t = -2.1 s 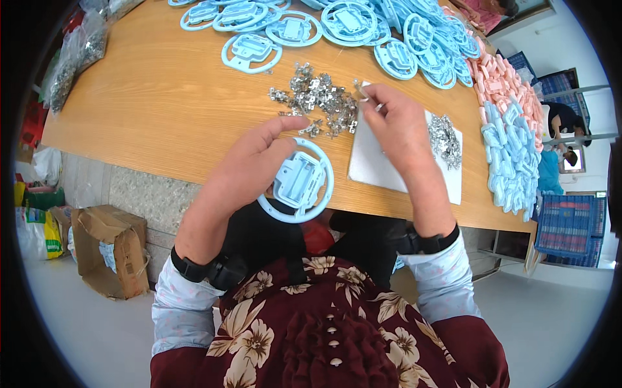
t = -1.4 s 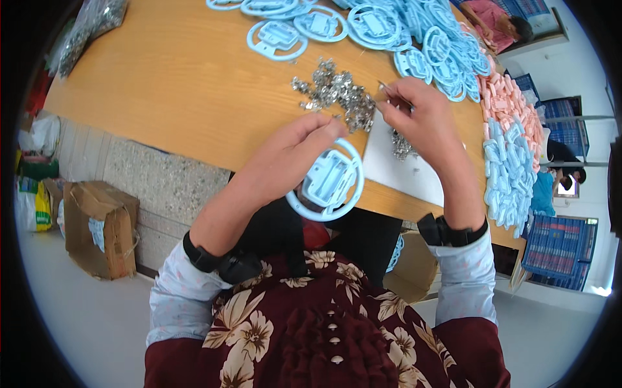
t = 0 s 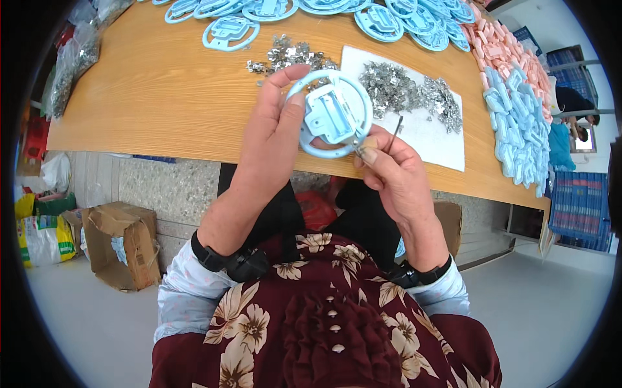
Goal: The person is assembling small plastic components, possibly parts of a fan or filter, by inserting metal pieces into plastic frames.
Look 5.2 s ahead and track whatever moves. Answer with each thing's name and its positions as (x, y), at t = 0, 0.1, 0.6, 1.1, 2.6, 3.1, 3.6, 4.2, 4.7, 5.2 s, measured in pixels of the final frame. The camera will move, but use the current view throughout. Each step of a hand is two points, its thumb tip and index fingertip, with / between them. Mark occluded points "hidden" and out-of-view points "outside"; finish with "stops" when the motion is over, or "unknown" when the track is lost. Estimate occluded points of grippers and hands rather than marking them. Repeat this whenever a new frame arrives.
light blue plastic wheel frame: (328, 113) (335, 121) (343, 154) (340, 148) (342, 150) (341, 151) (342, 150) (342, 150) (328, 135) (370, 139)
small thin screwdriver: (396, 134) (399, 134) (419, 136) (396, 144) (375, 161) (365, 170) (365, 135) (412, 130) (336, 188) (425, 149)
small metal clip: (359, 148) (362, 148) (378, 138) hidden hidden hidden hidden hidden hidden hidden
left hand: (300, 93)/(311, 75) (308, 98)/(312, 75) (344, 134)/(338, 114) (342, 129)/(333, 110) (343, 126)/(334, 115) (342, 132)/(333, 117) (340, 133)/(335, 116) (338, 130)/(353, 118) (340, 115)/(363, 116) (353, 119)/(353, 99)
right hand: (370, 152)/(363, 147) (369, 153)/(364, 151) (388, 145)/(387, 141) (370, 139)/(373, 132) (375, 165)/(368, 134) (373, 172)/(364, 137) (383, 147)/(379, 132) (396, 144)/(377, 140) (345, 170)/(341, 135) (415, 157)/(402, 154)

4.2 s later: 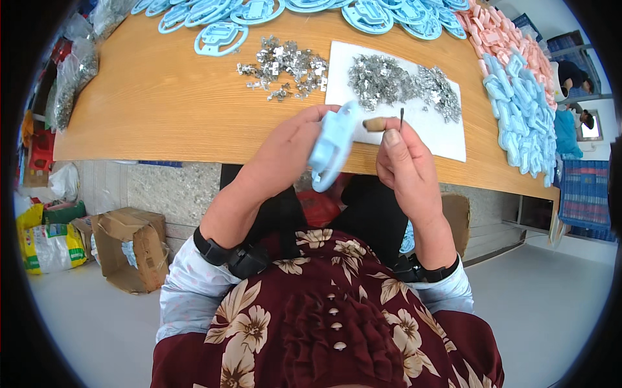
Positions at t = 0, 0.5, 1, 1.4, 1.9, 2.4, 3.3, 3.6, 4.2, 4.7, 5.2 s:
light blue plastic wheel frame: (332, 145) (316, 131) (359, 133) (335, 139) (343, 143) (346, 121) (361, 137) stops
small thin screwdriver: (401, 121) (326, 183) (419, 140) (419, 137) (420, 132) (420, 128) (424, 107) (407, 112) (373, 148) (367, 149) (394, 132)
small metal clip: hidden hidden hidden hidden (427, 106) (390, 147) (391, 123) hidden hidden hidden hidden
left hand: (326, 126)/(343, 114) (325, 111)/(351, 110) (339, 114)/(341, 94) (328, 111)/(336, 105) (333, 113)/(340, 108) (322, 102)/(333, 89) (360, 134)/(353, 112) (367, 136)/(359, 111) (360, 138)/(359, 121) stops
right hand: (385, 137)/(367, 134) (336, 166)/(327, 131) (408, 149)/(395, 147) (430, 112)/(431, 109) (429, 112)/(432, 111) (396, 147)/(387, 136) (402, 126)/(399, 120) (384, 128)/(387, 126) (379, 150)/(376, 130) (383, 156)/(373, 127) (389, 145)/(384, 119)

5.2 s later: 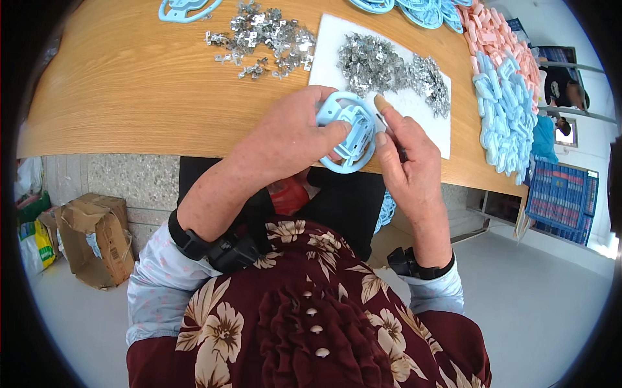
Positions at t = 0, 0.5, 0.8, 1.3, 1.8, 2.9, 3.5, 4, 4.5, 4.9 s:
light blue plastic wheel frame: (346, 132) (347, 132) (346, 132) (348, 132) (361, 145) (314, 134) (379, 171) hidden hidden hidden
small thin screwdriver: (387, 126) hidden hidden hidden (409, 119) (413, 99) (444, 156) hidden hidden hidden
left hand: (349, 126)/(347, 108) (348, 125)/(345, 107) (349, 127)/(347, 109) (345, 128)/(345, 108) (350, 129)/(355, 97) (315, 101)/(364, 118) (360, 154)/(372, 164) (350, 97)/(353, 97) outside outside
right hand: (379, 140)/(376, 109) (390, 141)/(381, 117) (394, 143)/(380, 121) (398, 133)/(381, 114) (402, 132)/(383, 133) (400, 114)/(370, 107) (421, 163)/(406, 167) (449, 213)/(442, 213) (435, 171)/(430, 166) (443, 176)/(437, 167)

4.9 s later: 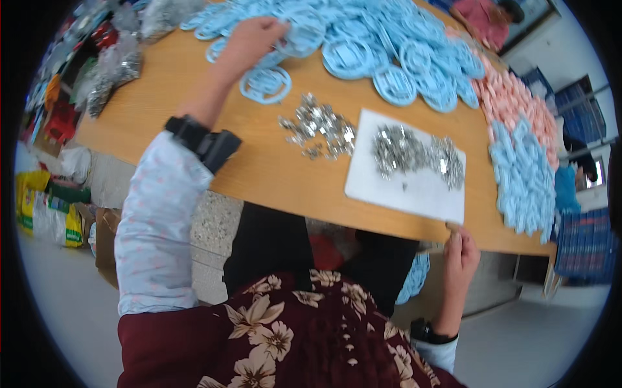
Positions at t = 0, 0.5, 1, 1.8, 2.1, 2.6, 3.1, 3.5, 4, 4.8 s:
light blue plastic wheel frame: (299, 35) (375, 215) (328, 212) (318, 198) (319, 199) (316, 199) (318, 200) (324, 199) (335, 173) (336, 195)
small thin screwdriver: hidden (417, 220) (375, 150) (359, 135) (362, 135) (360, 141) (369, 147) (379, 154) (392, 164) (389, 188)
small metal clip: hidden hidden hidden (337, 153) (338, 152) (341, 152) (340, 156) (354, 155) (364, 170) (359, 203)
left hand: (288, 28)/(286, 37) (354, 195)/(364, 198) (326, 183)/(343, 178) (336, 161)/(336, 171) (331, 159)/(333, 168) (330, 158)/(336, 168) (333, 152)/(337, 160) (336, 152)/(342, 160) (317, 137)/(335, 137) (344, 191)/(356, 162)
right hand: (452, 235)/(448, 228) (395, 223)/(385, 219) (370, 160)/(372, 150) (344, 154)/(349, 149) (348, 144)/(352, 139) (345, 156)/(350, 148) (348, 162)/(351, 155) (360, 163)/(362, 163) (368, 178)/(363, 177) (374, 206)/(372, 196)

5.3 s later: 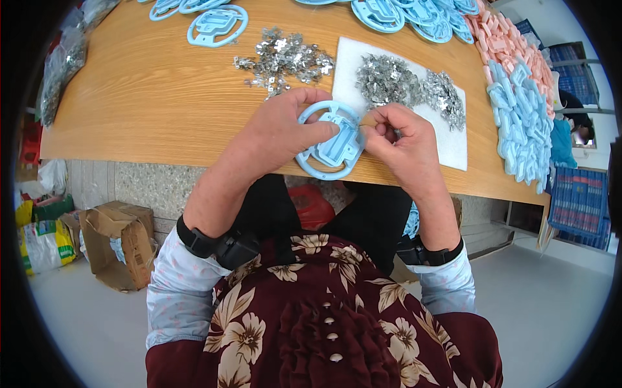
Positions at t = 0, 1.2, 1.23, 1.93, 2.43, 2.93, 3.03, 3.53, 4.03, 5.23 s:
light blue plastic wheel frame: (329, 140) (333, 140) (334, 140) (349, 156) (314, 135) (360, 149) (354, 165) (345, 151) (355, 154) (354, 146)
small thin screwdriver: (394, 133) (362, 125) (361, 126) (397, 115) (406, 141) (415, 168) (405, 170) (414, 130) (424, 120) (414, 98)
small metal clip: hidden (402, 127) (402, 127) (402, 127) (402, 127) (402, 127) (402, 127) (390, 122) (375, 116) (374, 112)
left hand: (333, 130)/(329, 105) (335, 116)/(326, 106) (335, 115)/(326, 107) (334, 127)/(337, 106) (324, 124)/(342, 119) (337, 129)/(342, 109) (349, 139)/(353, 117) (350, 114)/(349, 111) (370, 127)/(365, 128) (366, 116)/(364, 119)
right hand: (366, 135)/(369, 122) (375, 145)/(369, 121) (375, 145)/(367, 123) (390, 129)/(374, 128) (337, 162)/(326, 128) (373, 170)/(371, 166) (373, 180)/(370, 180) (407, 128)/(408, 120) (387, 125)/(388, 119) (386, 116)/(383, 114)

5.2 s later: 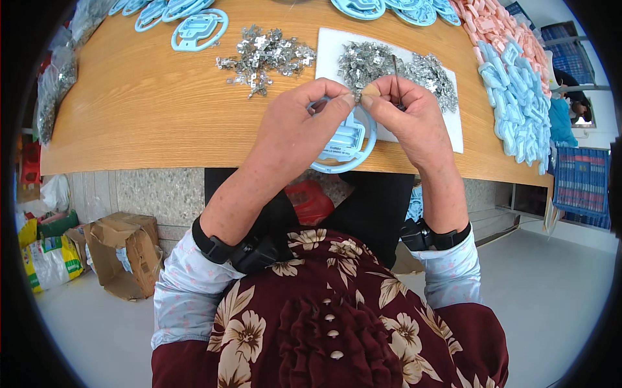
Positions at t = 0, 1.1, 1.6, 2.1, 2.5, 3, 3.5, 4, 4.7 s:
light blue plastic wheel frame: (339, 134) (335, 127) (337, 130) (348, 166) (319, 153) (339, 154) (331, 131) (319, 141) (308, 136)
small thin screwdriver: (397, 80) (367, 104) (410, 109) (421, 116) (393, 119) (424, 124) (445, 111) (423, 83) hidden
left hand: (348, 102)/(347, 106) (344, 124)/(328, 92) (335, 120)/(328, 91) (339, 138)/(356, 119) (322, 119)/(353, 133) (334, 124)/(362, 130) (320, 101)/(324, 88) (307, 110)/(322, 98) (295, 101)/(302, 91)
right hand: (369, 101)/(367, 100) (370, 123)/(380, 124) (379, 119)/(369, 121) (383, 127)/(374, 137) (348, 142)/(350, 126) (389, 131)/(379, 136) (434, 112)/(432, 104) (421, 95)/(421, 88) (420, 105)/(420, 105)

